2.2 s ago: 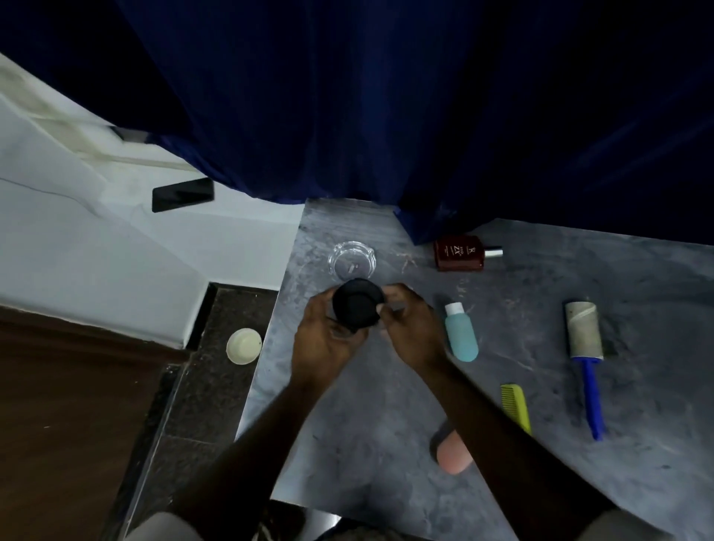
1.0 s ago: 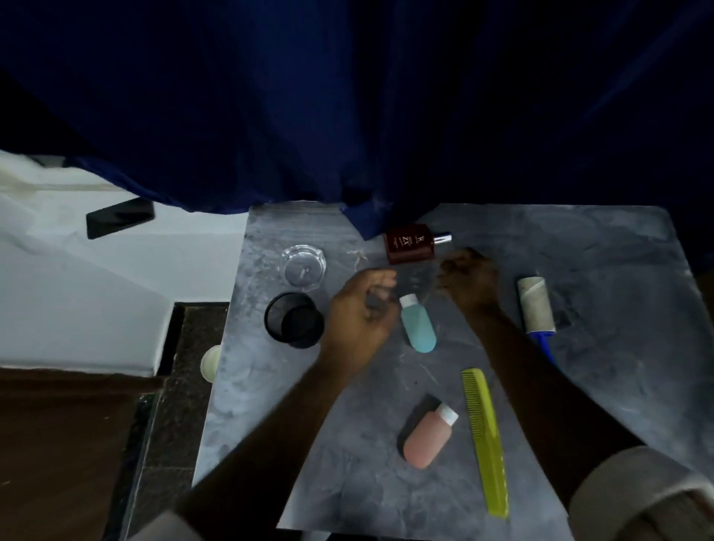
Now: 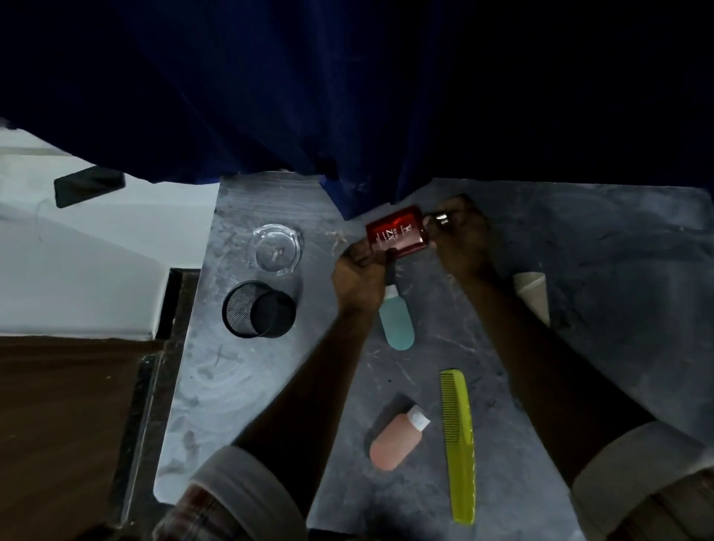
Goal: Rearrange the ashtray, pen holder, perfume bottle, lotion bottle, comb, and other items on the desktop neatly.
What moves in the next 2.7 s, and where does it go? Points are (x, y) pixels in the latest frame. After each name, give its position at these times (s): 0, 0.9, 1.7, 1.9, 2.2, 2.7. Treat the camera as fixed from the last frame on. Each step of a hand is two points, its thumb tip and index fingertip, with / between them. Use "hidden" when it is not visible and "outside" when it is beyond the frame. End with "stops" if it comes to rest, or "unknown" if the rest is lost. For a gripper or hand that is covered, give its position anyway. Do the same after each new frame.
red perfume bottle: (399, 232) (329, 234) (329, 234) (329, 236) stops
left hand: (378, 255)/(373, 251) (340, 283)/(337, 247) (342, 275)/(333, 249) (338, 274)/(333, 248) (357, 308)/(343, 285) (388, 327)/(383, 320)
right hand: (428, 223)/(437, 219) (330, 224)/(319, 199) (327, 227)/(316, 201) (328, 232)/(321, 190) (396, 278)/(404, 245) (400, 322)/(412, 308)

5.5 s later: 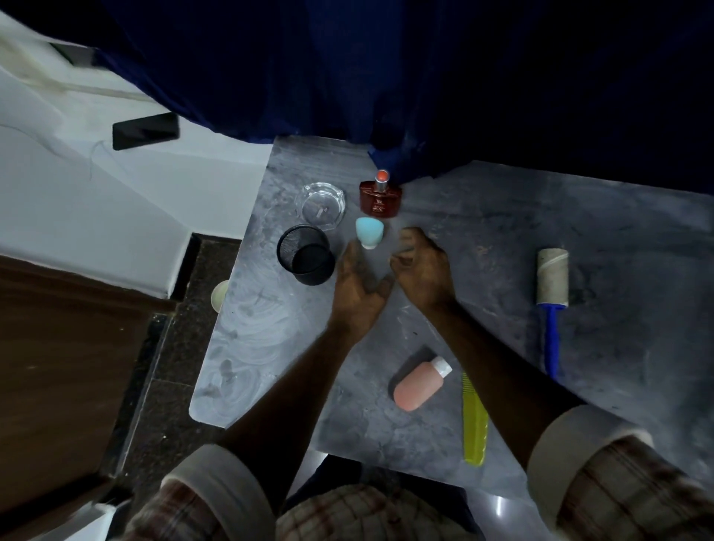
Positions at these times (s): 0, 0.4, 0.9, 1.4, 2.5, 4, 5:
pink lotion bottle: (421, 384) (421, 384) (423, 385) (424, 386) (364, 264) (357, 268) (355, 269)
left hand: (379, 286)/(354, 247) (397, 356)/(400, 332) (429, 403)/(415, 374) (421, 395)/(415, 376) (372, 303)/(343, 259) (368, 304)/(343, 264) (367, 307)/(342, 265)
right hand: (396, 258)/(400, 238) (444, 375)/(452, 354) (437, 395)/(451, 388) (430, 393)/(437, 389) (364, 275)/(368, 255) (361, 278)/(364, 260) (365, 280)/(367, 269)

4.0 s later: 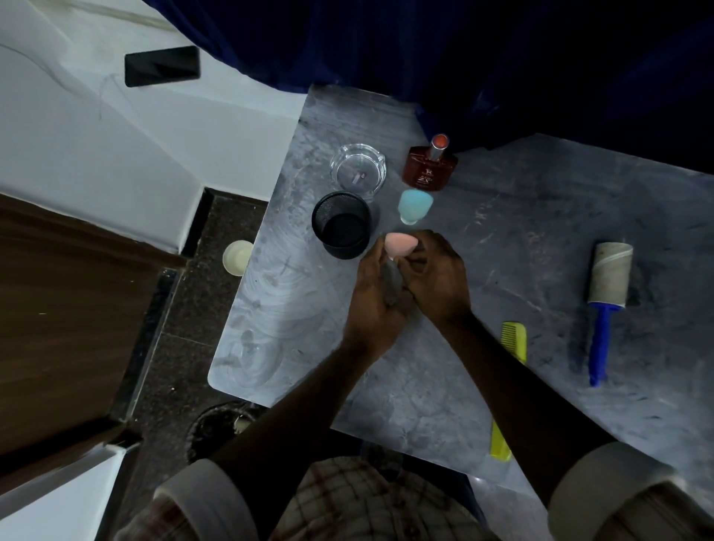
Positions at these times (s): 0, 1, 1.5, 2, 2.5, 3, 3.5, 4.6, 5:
yellow comb: (509, 374) (509, 374) (509, 374) (509, 374) (509, 374) (530, 398) (526, 396) (451, 235) (451, 236)
left hand: (410, 287)/(384, 240) (412, 291)/(385, 241) (408, 293)/(384, 241) (412, 290)/(383, 245) (449, 362)/(456, 331) (492, 390)/(496, 368) (494, 382)/(500, 368) (446, 290)/(433, 271) (441, 289)/(427, 261)
right hand: (404, 257)/(408, 238) (407, 260)/(409, 247) (405, 258)/(408, 245) (422, 266)/(424, 257) (521, 354)/(529, 332) (516, 384)/(541, 376) (514, 373)/(534, 376) (470, 212)/(473, 186) (466, 211)/(470, 177)

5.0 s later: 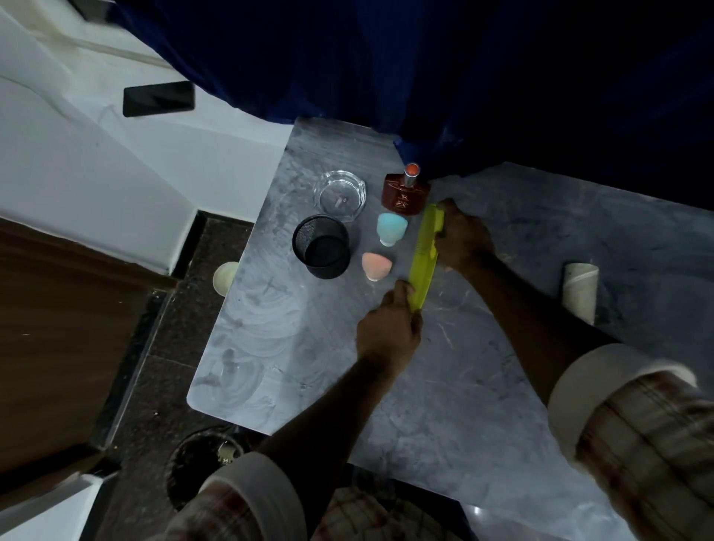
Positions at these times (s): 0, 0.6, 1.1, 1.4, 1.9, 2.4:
lint roller with blue handle: (579, 296) (579, 296) (579, 296) (579, 296) (549, 312) (466, 267)
left hand: (418, 308)/(405, 281) (415, 313)/(406, 281) (417, 327)/(408, 282) (475, 366)/(479, 324) (528, 371)/(525, 334) (457, 329)/(455, 294)
right hand: (441, 234)/(445, 202) (439, 231)/(446, 201) (466, 223)/(494, 196) (577, 339)/(591, 338) (537, 342)/(542, 347) (459, 290)/(474, 286)

